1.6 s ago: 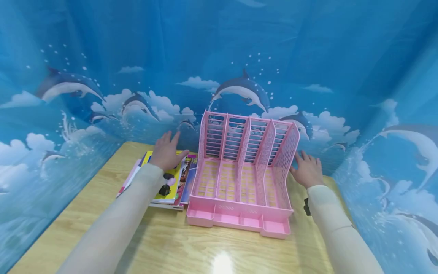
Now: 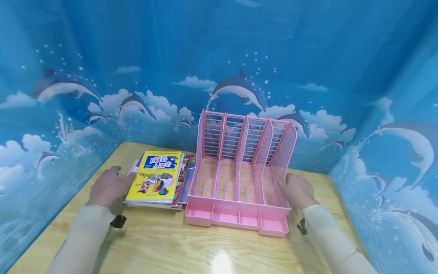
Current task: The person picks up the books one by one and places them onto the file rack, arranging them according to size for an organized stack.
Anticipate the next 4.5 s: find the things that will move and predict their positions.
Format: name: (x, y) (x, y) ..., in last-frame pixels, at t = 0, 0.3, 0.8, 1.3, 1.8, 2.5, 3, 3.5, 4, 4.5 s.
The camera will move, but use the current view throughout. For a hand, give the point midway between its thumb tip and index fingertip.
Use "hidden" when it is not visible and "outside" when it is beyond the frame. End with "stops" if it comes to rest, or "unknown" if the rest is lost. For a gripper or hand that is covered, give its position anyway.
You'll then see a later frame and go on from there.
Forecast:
yellow book: (155, 176) (155, 176) (156, 176) (156, 175) (156, 175) (153, 175) (144, 174) (129, 146) (143, 155) (141, 155)
left hand: (125, 171) (125, 181) (137, 184) (135, 184) (135, 184) (132, 183) (124, 179) (118, 159) (145, 168) (144, 167)

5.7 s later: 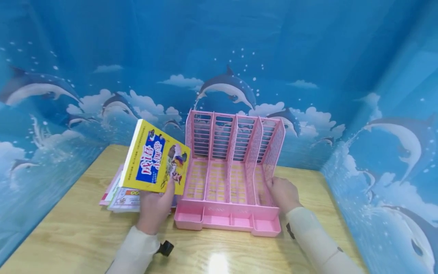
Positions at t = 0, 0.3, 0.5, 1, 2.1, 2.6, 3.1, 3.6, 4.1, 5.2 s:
yellow book: (157, 161) (179, 156) (187, 155) (192, 162) (185, 162) stops
pale lavender book with red title banner: (129, 193) (129, 193) (129, 193) (129, 193) (129, 193) (129, 193) (129, 193) (137, 184) (134, 185) (120, 162)
left hand: (166, 170) (183, 165) (188, 162) (192, 173) (184, 169) (184, 169) (143, 178) (126, 185) (124, 185) (138, 171)

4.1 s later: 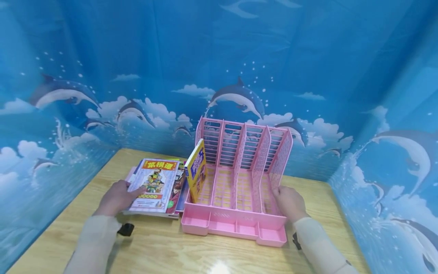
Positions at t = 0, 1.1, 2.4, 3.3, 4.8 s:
pale lavender book with red title banner: (154, 185) (153, 160) (156, 164) (139, 188) (208, 176)
left hand: (135, 188) (150, 174) (152, 178) (153, 179) (207, 191)

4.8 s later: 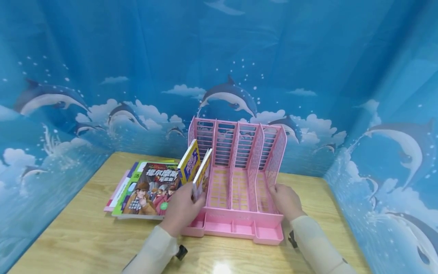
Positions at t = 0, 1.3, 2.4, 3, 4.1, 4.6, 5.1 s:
pale lavender book with red title banner: (202, 177) (198, 168) (193, 169) stops
dark brown illustrated book: (153, 189) (153, 189) (153, 189) (142, 194) (144, 194) (152, 170) (134, 169)
left hand: (202, 192) (190, 176) (135, 192) (140, 200) (141, 189) (153, 182) (147, 187)

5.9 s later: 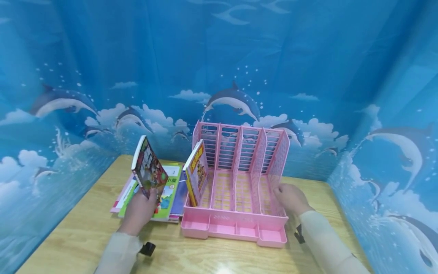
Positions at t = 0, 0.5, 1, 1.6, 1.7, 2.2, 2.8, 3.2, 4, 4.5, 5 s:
dark brown illustrated book: (151, 170) (151, 170) (152, 172) (146, 179) (143, 179) (137, 168) (191, 171) (204, 179) (203, 179) (201, 175) (200, 176)
left hand: (152, 187) (152, 188) (155, 197) (140, 187) (137, 188) (134, 184) (187, 187) (196, 198) (199, 177) (194, 172) (195, 172)

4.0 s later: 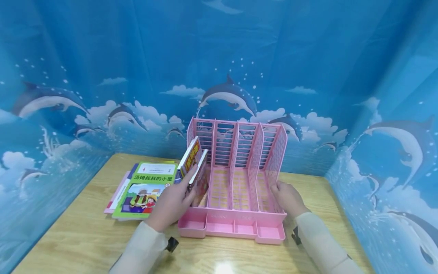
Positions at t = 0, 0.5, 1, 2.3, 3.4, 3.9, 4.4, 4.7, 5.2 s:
green book: (146, 190) (146, 190) (146, 190) (146, 190) (145, 194) (144, 193) (141, 193) (138, 190) (145, 165)
left hand: (195, 176) (190, 170) (190, 170) (139, 185) (133, 197) (135, 194) (137, 197) (134, 193) (145, 175)

